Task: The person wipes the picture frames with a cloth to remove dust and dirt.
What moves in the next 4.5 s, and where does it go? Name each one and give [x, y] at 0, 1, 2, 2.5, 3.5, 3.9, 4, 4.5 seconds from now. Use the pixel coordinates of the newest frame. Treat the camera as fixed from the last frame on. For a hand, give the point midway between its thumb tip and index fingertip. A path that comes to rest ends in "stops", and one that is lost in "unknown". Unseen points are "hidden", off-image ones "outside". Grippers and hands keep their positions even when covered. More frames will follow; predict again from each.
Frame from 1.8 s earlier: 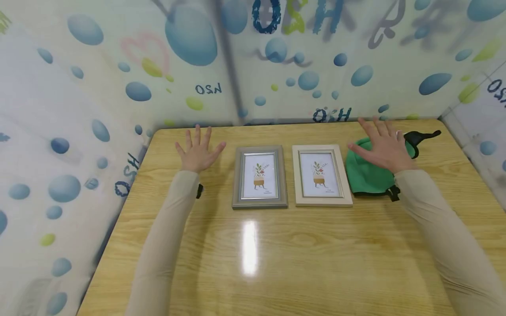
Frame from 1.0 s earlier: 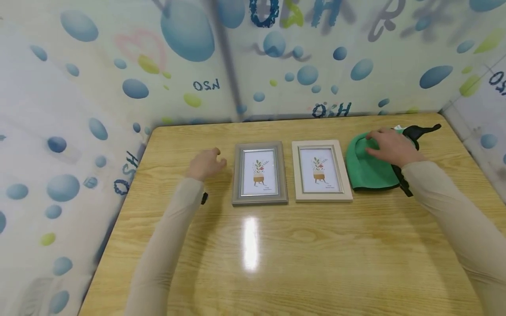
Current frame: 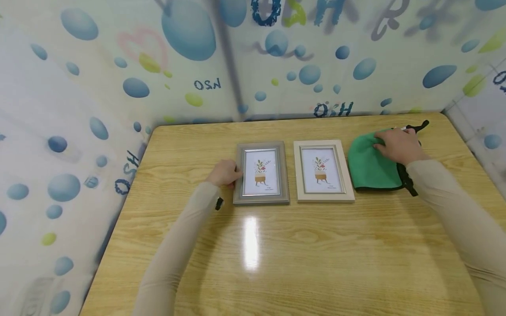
green cloth with black trim: [379, 161] [370, 126] [284, 132] [273, 147] [254, 147] [257, 148] [259, 148] [274, 148]
right hand: [371, 143] [380, 104] [278, 109] [254, 135] [234, 147] [240, 148] [243, 148] [260, 147]

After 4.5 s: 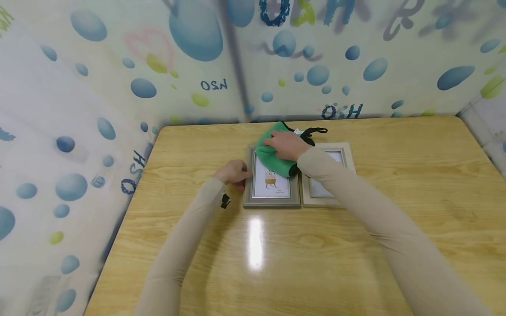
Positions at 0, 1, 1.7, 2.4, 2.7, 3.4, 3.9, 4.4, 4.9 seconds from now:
green cloth with black trim: [281, 150] [259, 149] [287, 148] [292, 155] [290, 154] [286, 149] [275, 148] [278, 155] [279, 178]
gray picture frame: [271, 176] [271, 177] [272, 176] [271, 175] [271, 175] [270, 174] [260, 173] stops
left hand: [245, 176] [247, 175] [245, 176] [245, 176] [245, 177] [244, 176] [234, 175] stops
right hand: [266, 149] [239, 148] [271, 146] [273, 146] [271, 154] [271, 149] [261, 150] [263, 165] [270, 192]

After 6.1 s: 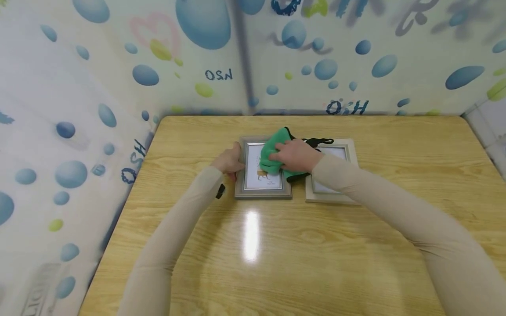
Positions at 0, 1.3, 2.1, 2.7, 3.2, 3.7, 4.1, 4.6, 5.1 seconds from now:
green cloth with black trim: [285, 155] [286, 146] [282, 179] [271, 170] [273, 142] [269, 160] [273, 170] [272, 144] [262, 142]
right hand: [271, 164] [271, 152] [269, 190] [259, 179] [258, 143] [255, 170] [259, 179] [257, 149] [248, 145]

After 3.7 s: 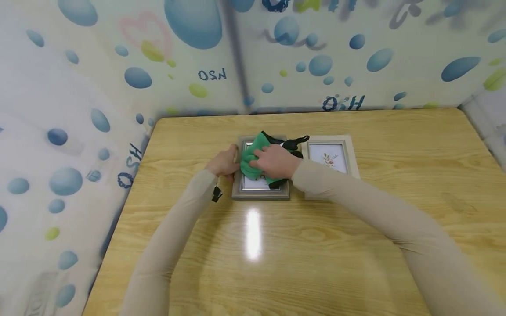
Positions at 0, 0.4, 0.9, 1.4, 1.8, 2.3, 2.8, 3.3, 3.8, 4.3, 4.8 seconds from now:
green cloth with black trim: [266, 160] [269, 170] [268, 143] [258, 141] [257, 142] [254, 151] [256, 149] [253, 151] [261, 167] [260, 166] [262, 151]
left hand: [235, 156] [235, 156] [235, 158] [236, 159] [234, 179] [237, 179] [237, 180] [236, 180] [236, 179] [242, 140] [241, 141]
right hand: [252, 170] [256, 179] [253, 148] [244, 145] [243, 144] [240, 158] [242, 157] [239, 161] [246, 177] [247, 178] [247, 157]

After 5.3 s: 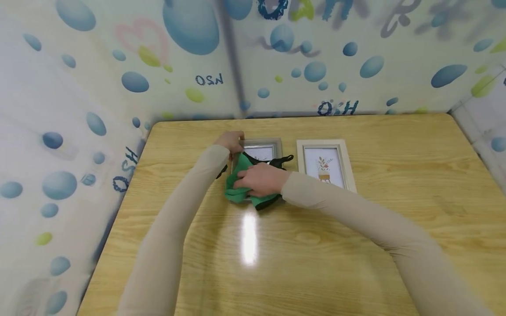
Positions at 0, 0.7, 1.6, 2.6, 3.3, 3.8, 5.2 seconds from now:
green cloth with black trim: [251, 182] [253, 169] [276, 168] [274, 186] [284, 145] [282, 152] [255, 194]
right hand: [236, 191] [237, 177] [261, 173] [255, 194] [268, 142] [266, 155] [237, 201]

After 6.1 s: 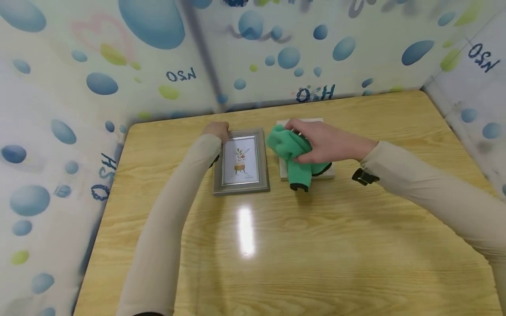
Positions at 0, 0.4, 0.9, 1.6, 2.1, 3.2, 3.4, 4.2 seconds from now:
green cloth with black trim: [298, 153] [365, 129] [383, 135] [344, 146] [336, 139] [342, 162] [336, 148] [334, 141]
left hand: [221, 134] [255, 125] [284, 152] stops
right hand: [285, 147] [342, 112] [359, 122] [326, 141] [319, 139] [321, 168] [317, 152] [315, 148]

